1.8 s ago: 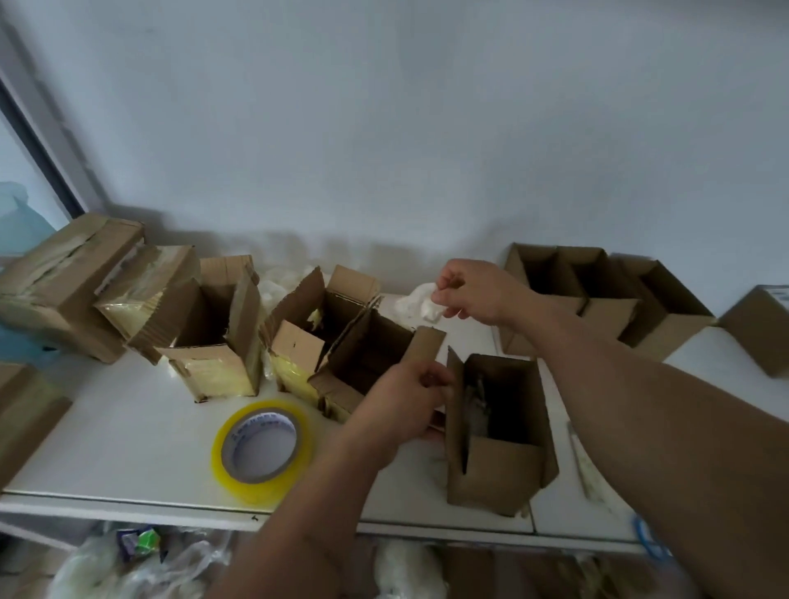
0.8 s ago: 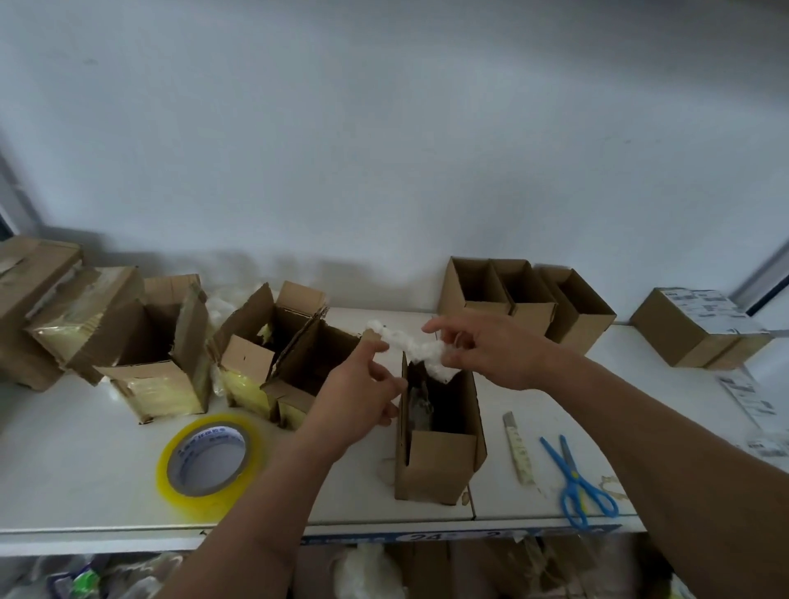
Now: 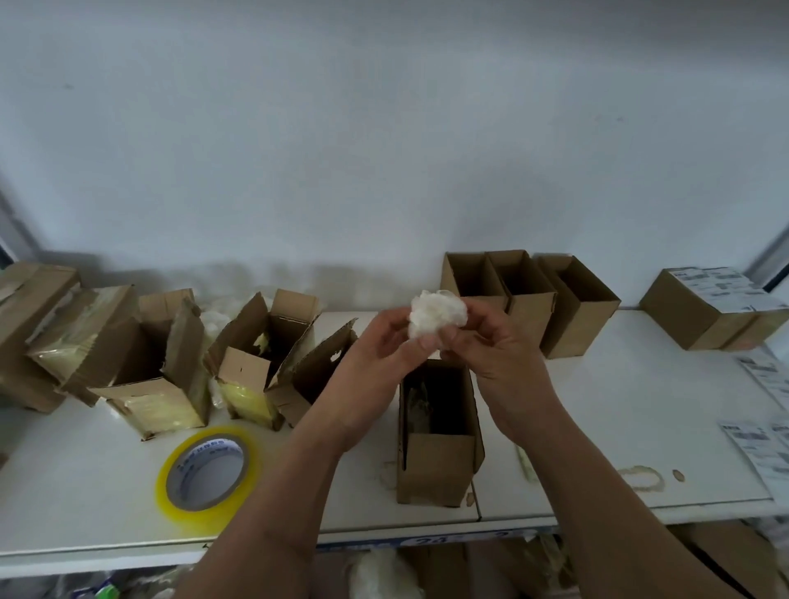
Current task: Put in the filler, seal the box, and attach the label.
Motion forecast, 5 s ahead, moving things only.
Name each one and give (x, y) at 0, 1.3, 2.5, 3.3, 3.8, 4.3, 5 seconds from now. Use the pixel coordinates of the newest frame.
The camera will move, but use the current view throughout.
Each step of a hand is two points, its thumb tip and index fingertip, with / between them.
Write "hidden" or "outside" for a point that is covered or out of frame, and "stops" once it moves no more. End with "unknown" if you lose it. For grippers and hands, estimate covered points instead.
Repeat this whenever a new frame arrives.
white crumpled filler: (436, 314) (438, 350) hidden hidden hidden hidden hidden
small brown cardboard box: (438, 435) (438, 435) (439, 438) (453, 435) (448, 436) (454, 435) (456, 436)
left hand: (432, 334)/(429, 311) (417, 350)/(425, 346) (392, 380)/(405, 364) (428, 397)/(444, 377) (414, 398)/(432, 365) (429, 384)/(446, 373) (457, 438)/(451, 352)
right hand: (443, 326)/(442, 300) (427, 367)/(433, 328) (420, 418)/(449, 427) (428, 444)/(438, 409) (428, 435)/(434, 391) (452, 417)/(467, 432) (469, 422)/(472, 363)

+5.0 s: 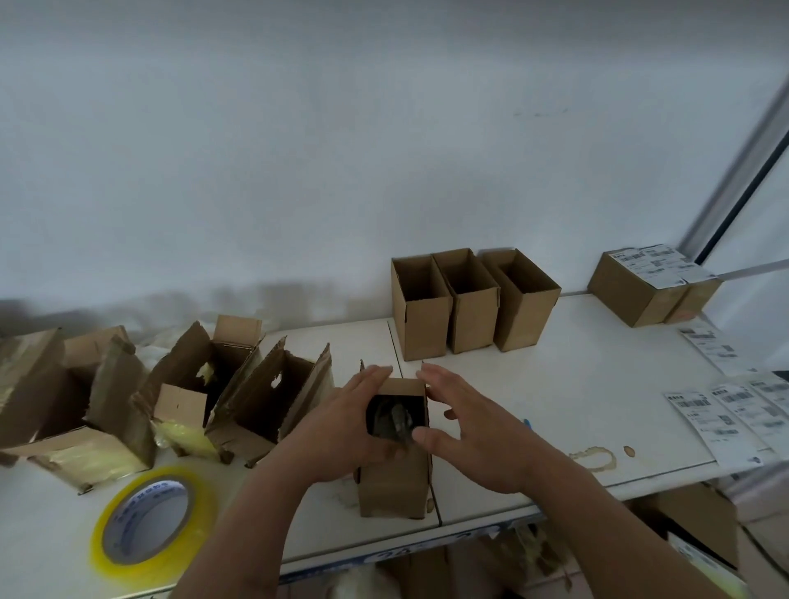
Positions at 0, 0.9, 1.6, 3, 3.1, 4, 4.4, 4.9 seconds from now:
small brown cardboard box: (396, 447) (391, 451) (383, 450) (366, 499) stops
yellow packing tape roll: (152, 525) (152, 525) (152, 525) (150, 524) (155, 534) (350, 486) (387, 456) (407, 406)
left hand: (404, 447)/(394, 361) (371, 392)/(363, 367) (364, 408)/(364, 394) (171, 556)/(170, 541) (182, 559)/(178, 550) (372, 558)/(365, 499) (286, 441)/(317, 409) (376, 450)/(366, 390)
right hand: (410, 431)/(413, 369) (403, 424)/(395, 387) (390, 427)/(407, 382) (284, 521)/(285, 499) (284, 517)/(280, 491) (405, 461)/(370, 448) (426, 458)/(416, 427) (452, 391)/(421, 372)

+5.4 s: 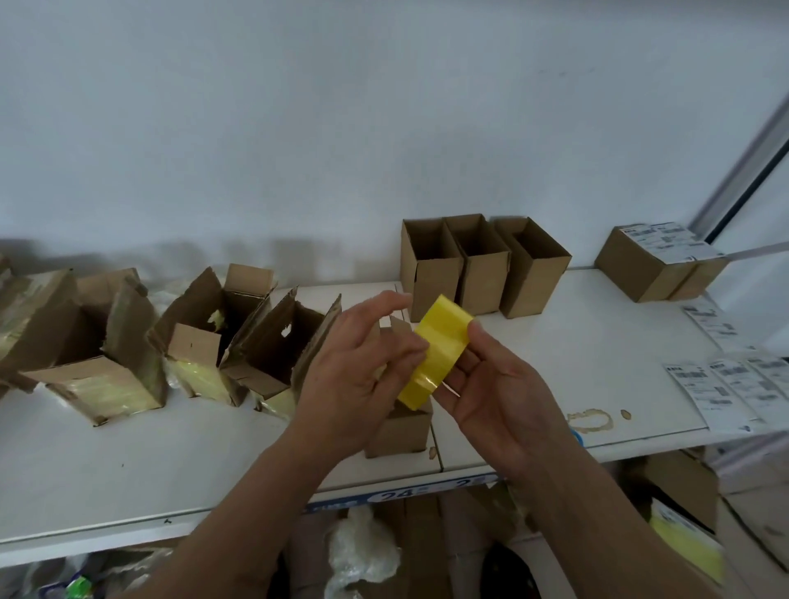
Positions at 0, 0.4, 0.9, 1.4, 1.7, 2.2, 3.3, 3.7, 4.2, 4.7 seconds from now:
yellow packing tape roll: (433, 352) (414, 361) (408, 375) (424, 400) (424, 386) (409, 388) (412, 389) (403, 370) stops
left hand: (415, 349)/(422, 342) (398, 309)/(404, 310) (384, 288)/(391, 295) (380, 290)/(387, 297) (375, 298)/(383, 304) (364, 294)/(374, 297) (360, 324)/(370, 318) (371, 312)/(374, 312) (370, 301)/(372, 304) (360, 342)/(359, 346)
right hand: (468, 324)/(433, 322) (389, 405)/(389, 366) (396, 351)/(411, 357) (386, 354)/(407, 362) (394, 346)/(406, 352) (379, 328)/(396, 355) (385, 323)/(389, 354) (381, 325)/(391, 350) (371, 318)/(385, 348) (373, 314)/(385, 351)

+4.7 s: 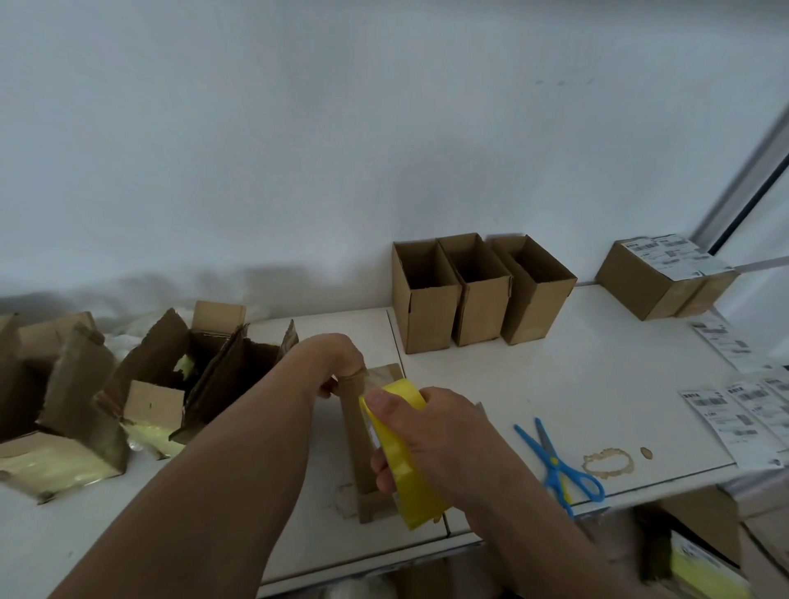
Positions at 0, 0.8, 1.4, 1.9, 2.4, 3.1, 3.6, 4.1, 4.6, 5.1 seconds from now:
small brown cardboard box: (372, 440) (381, 444) (390, 452) (375, 444) (370, 409) (371, 393) stops
yellow packing tape roll: (406, 453) (426, 534) (419, 587) (405, 584) (399, 531) (398, 525) (400, 526) (398, 515) (399, 517) (404, 514)
pale utility knife: hidden (495, 449) (495, 449) (495, 449) (495, 449) (495, 449) (495, 449) (484, 435) (454, 407) (430, 445)
left hand: (350, 384)/(349, 388) (420, 358)/(396, 371) (427, 355)/(397, 363) (428, 483)/(382, 389) (419, 435)/(377, 370) (402, 431)/(377, 360) (371, 426)/(343, 430) (380, 443)/(384, 455) (377, 449)/(386, 456) (377, 452)/(383, 449)
right hand: (362, 381)/(379, 409) (404, 457)/(414, 480) (401, 514)/(414, 536) (387, 523)/(395, 525) (385, 487)/(389, 503) (384, 469)/(389, 486) (412, 453)/(411, 489) (477, 451)/(492, 443) (462, 409)/(463, 416) (430, 431)/(410, 423)

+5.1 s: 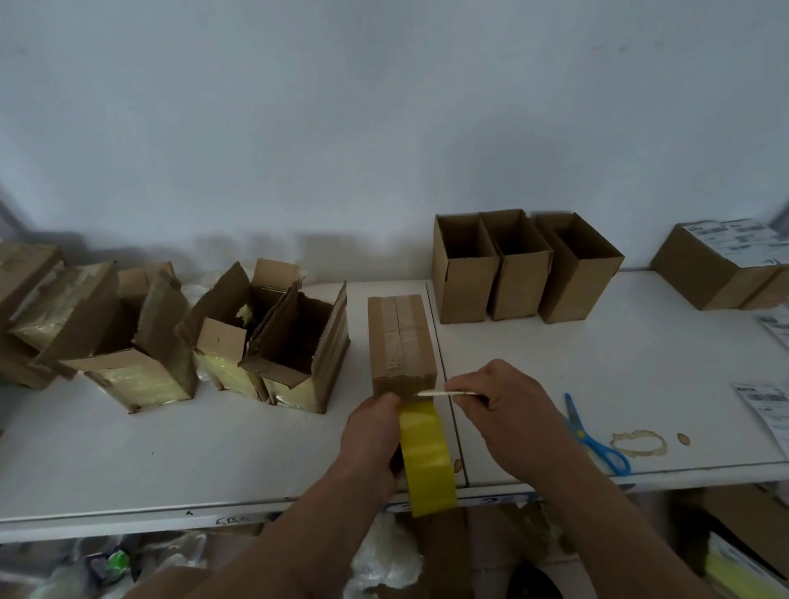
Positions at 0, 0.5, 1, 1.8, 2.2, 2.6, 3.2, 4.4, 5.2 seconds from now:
yellow packing tape roll: (427, 458) (426, 458) (420, 463) (378, 467) (386, 459) (390, 460) (398, 456) (264, 440) (255, 439)
pale utility knife: (454, 394) (486, 402) (492, 400) (500, 396) stops
left hand: (405, 402)/(411, 401) (406, 402)/(412, 403) (403, 403)/(409, 403) (366, 390)/(379, 394) (369, 385)/(376, 387) (380, 399)/(383, 382) (393, 404)/(403, 407) (346, 420)/(337, 434) (397, 315)/(371, 290)
right hand: (455, 383)/(437, 376) (490, 392)/(476, 383) (442, 359)/(432, 334) (395, 387)/(399, 361) (392, 405)/(395, 382) (398, 401)/(390, 408) (410, 398)/(404, 407) (416, 405)/(410, 401) (387, 380)/(430, 324)

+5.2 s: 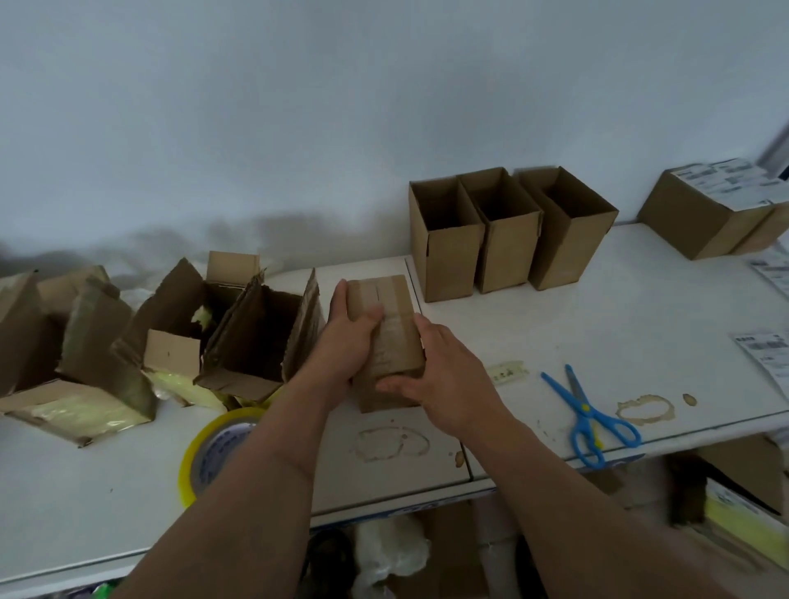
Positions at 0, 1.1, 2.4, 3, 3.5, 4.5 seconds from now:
small brown cardboard box: (385, 341) (419, 388) stops
white shipping label: (768, 359) (768, 359) (747, 367) (644, 349) (462, 334) (421, 352)
left hand: (377, 300)/(344, 274) (692, 401)/(667, 383) (723, 369)/(704, 351) (579, 333)/(562, 327) (416, 317)/(409, 310) (388, 306)/(375, 299)
right hand: (373, 377)/(415, 307) (695, 413)/(689, 391) outside (717, 368)/(715, 370) (518, 363)/(514, 363) (451, 370)/(462, 366)

